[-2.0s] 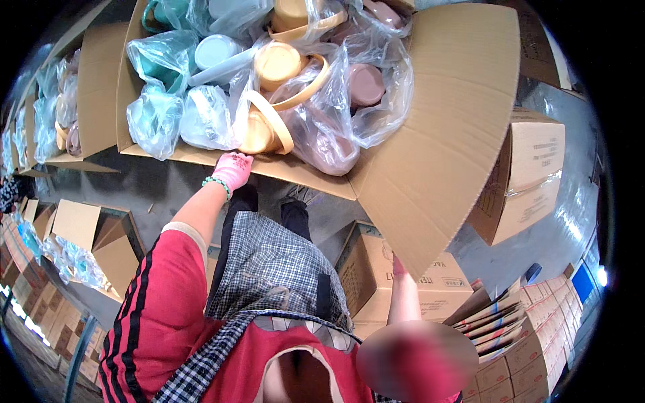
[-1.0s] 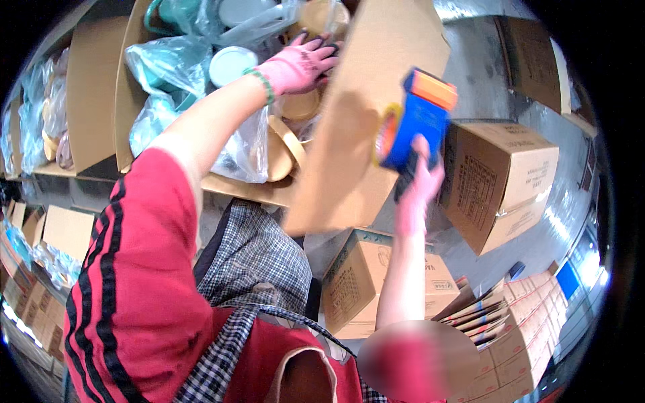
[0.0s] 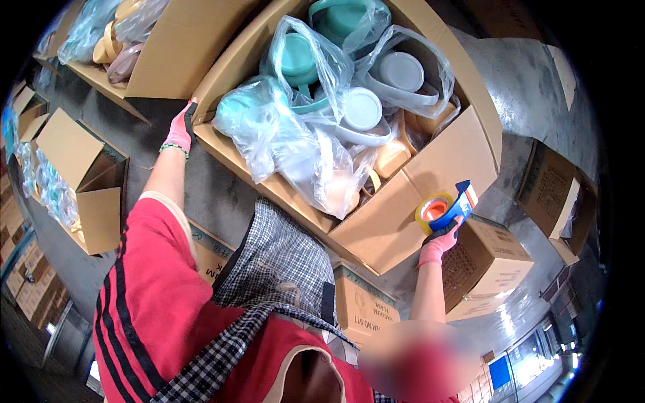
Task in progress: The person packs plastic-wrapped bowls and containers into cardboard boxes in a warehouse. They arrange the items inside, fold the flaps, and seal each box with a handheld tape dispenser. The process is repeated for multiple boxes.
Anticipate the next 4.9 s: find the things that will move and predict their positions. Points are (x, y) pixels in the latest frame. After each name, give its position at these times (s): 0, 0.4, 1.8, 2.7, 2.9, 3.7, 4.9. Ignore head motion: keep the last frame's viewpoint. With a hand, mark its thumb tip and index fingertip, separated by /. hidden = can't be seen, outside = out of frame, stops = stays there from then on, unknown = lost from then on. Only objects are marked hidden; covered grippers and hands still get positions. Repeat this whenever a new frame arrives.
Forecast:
blue and orange tape dispenser: (447, 210) (447, 207) (443, 205) (441, 214) (444, 210) (495, 203) (431, 69)
large cardboard box of flasks: (343, 131) (345, 140) (366, 129) (336, 167) (343, 141) (376, 129) (371, 136)
left hand: (192, 100)/(201, 101) (199, 124)/(195, 117) (256, 111)/(257, 79) (142, 140)/(170, 152) (99, 214)/(159, 190) (345, 121)/(310, 106) (358, 126)/(323, 106)
right hand: (461, 218)/(453, 213) (460, 215)/(451, 208) (453, 215)/(441, 214) (445, 221)/(441, 214) (450, 216)/(441, 213) (500, 206)/(488, 199) (442, 67)/(440, 83)

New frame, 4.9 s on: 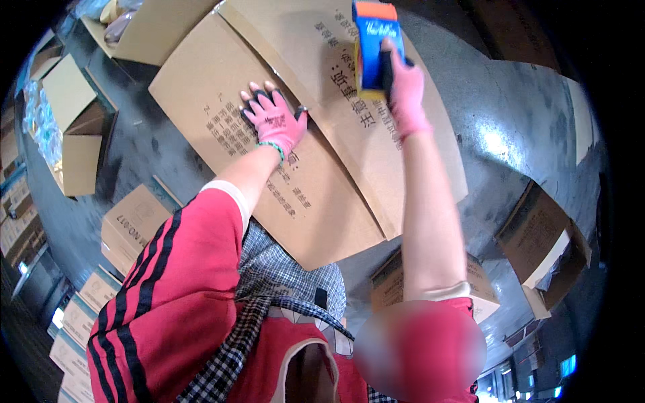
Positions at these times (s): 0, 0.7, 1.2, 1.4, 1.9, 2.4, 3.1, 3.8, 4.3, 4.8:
blue and orange tape dispenser: (377, 48) (357, 118) (332, 167) (332, 166) (274, 77) (262, 68) (380, 246) (381, 251) (363, 245) (369, 205)
large cardboard box of flasks: (312, 121) (297, 107) (296, 103) (296, 103) (296, 103) (292, 102) (309, 129) (333, 146) (310, 126) (278, 93)
left hand: (301, 109)/(265, 84) (298, 99)/(298, 67) (302, 122)/(309, 128) (307, 125)/(318, 132) (208, 2)/(207, 10) (238, 7)/(223, 22) (348, 181)/(341, 145) (360, 203)/(362, 179) (366, 225)/(374, 215) (317, 158)/(328, 125)
right hand: (388, 45)/(391, 67) (365, 129)/(371, 137) (335, 180)/(358, 181) (334, 180)/(358, 178) (271, 92)/(305, 92) (257, 70)/(292, 81) (382, 260)/(394, 249) (379, 258)/(389, 258) (353, 253)/(368, 254) (362, 209)/(370, 216)

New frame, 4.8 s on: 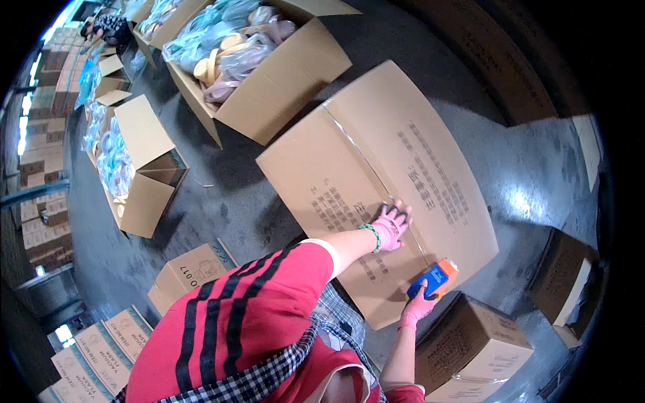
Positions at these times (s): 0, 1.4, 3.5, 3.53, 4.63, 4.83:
blue and orange tape dispenser: (432, 280) (243, 96) (393, 166) (399, 168) (422, 118) (405, 93)
large cardboard box of flasks: (378, 191) (418, 173) stops
large cardboard box of flasks: (252, 65) (252, 65) (249, 56) (251, 54) (278, 47) (273, 44)
left hand: (399, 243)/(407, 218) (167, 205)/(169, 204) (254, 117)/(247, 116) (259, 114)/(251, 114) (337, 95)/(342, 100) (310, 88)/(308, 81)
right hand: (428, 283)/(432, 289) (236, 106)/(260, 102) (393, 169)/(413, 176) (400, 174)/(420, 180) (436, 111)/(420, 111) (402, 64)/(389, 67)

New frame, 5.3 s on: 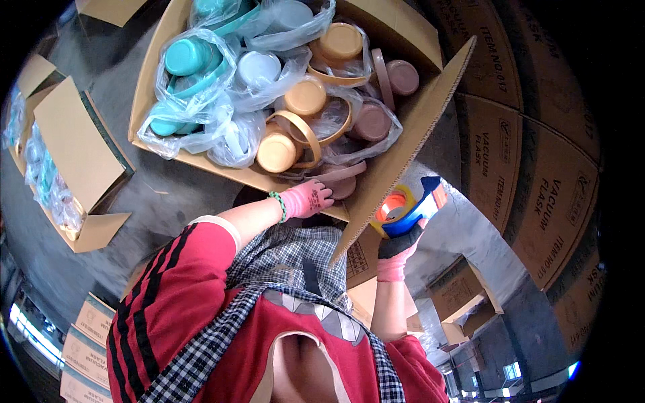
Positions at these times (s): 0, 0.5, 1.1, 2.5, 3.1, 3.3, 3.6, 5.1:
blue and orange tape dispenser: (408, 209) (408, 216) (407, 214) (400, 148) (371, 120) (379, 121) (383, 124) (393, 109)
large cardboard box of flasks: (287, 101) (295, 101) (307, 110) (295, 114) (263, 100) (256, 98) (242, 88) (258, 85)
left hand: (320, 208)/(328, 200) (375, 138)/(397, 118) (346, 192)/(360, 177) (342, 91)/(348, 70) (132, 134)/(134, 144) (131, 127)/(136, 125) (141, 144)/(139, 139) (188, 161)/(160, 138)
right hand: (428, 222)/(418, 207) (426, 228)/(415, 212) (428, 224)/(414, 209) (415, 159)/(406, 151) (383, 124)/(380, 127) (392, 122)/(387, 124) (398, 122)/(393, 125) (404, 103)/(399, 115)

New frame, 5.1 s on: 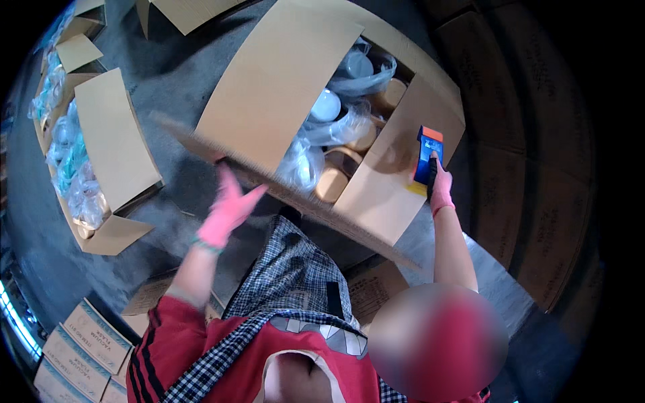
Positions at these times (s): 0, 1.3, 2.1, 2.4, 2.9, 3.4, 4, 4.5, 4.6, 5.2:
blue and orange tape dispenser: (427, 159) hidden (389, 127) (376, 132) (362, 146) (364, 145) (304, 100) (294, 98) (302, 98) (422, 190)
large cardboard box of flasks: (331, 126) (331, 129) (322, 122) (317, 122) (314, 123) (314, 123) (323, 123) (325, 117) (332, 119) (324, 130)
left hand: (258, 182)/(228, 154) (319, 153)/(284, 129) (318, 153)/(290, 131) (293, 115)/(293, 94) (334, 127)/(339, 130) (337, 125)/(341, 129) (224, 70)/(212, 73) (237, 56)/(232, 72) (235, 57)/(229, 72) (370, 144)/(348, 120)
right hand: (437, 155)/(430, 165) (485, 120)/(475, 117) (397, 128)/(395, 138) (391, 130)/(388, 139) (370, 149)/(382, 144) (371, 147)/(384, 143) (300, 107)/(321, 105) (290, 95)/(313, 101) (305, 101)/(325, 107) (427, 199)/(431, 189)

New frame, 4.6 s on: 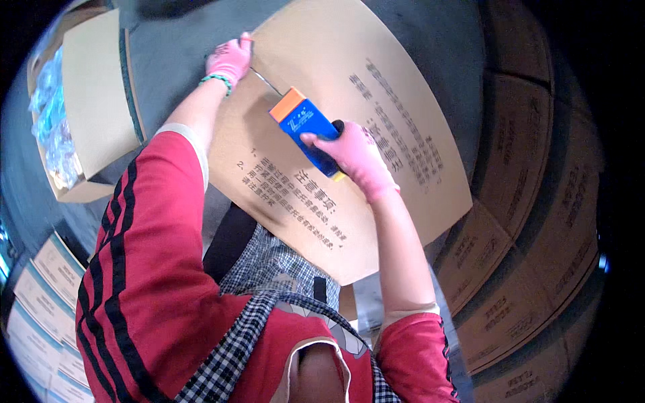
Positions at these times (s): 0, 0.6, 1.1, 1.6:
blue and orange tape dispenser: (308, 131) (401, 241) (400, 257) (389, 230)
large cardboard box of flasks: (338, 143) (324, 144) (328, 153) (322, 146)
left hand: (247, 35)/(236, 48) (367, 183)/(355, 152) (370, 181)/(357, 157) (379, 234)/(386, 226)
right hand: (311, 142)/(333, 146) (402, 253)/(410, 241) (403, 270)/(413, 253) (384, 235)/(392, 235)

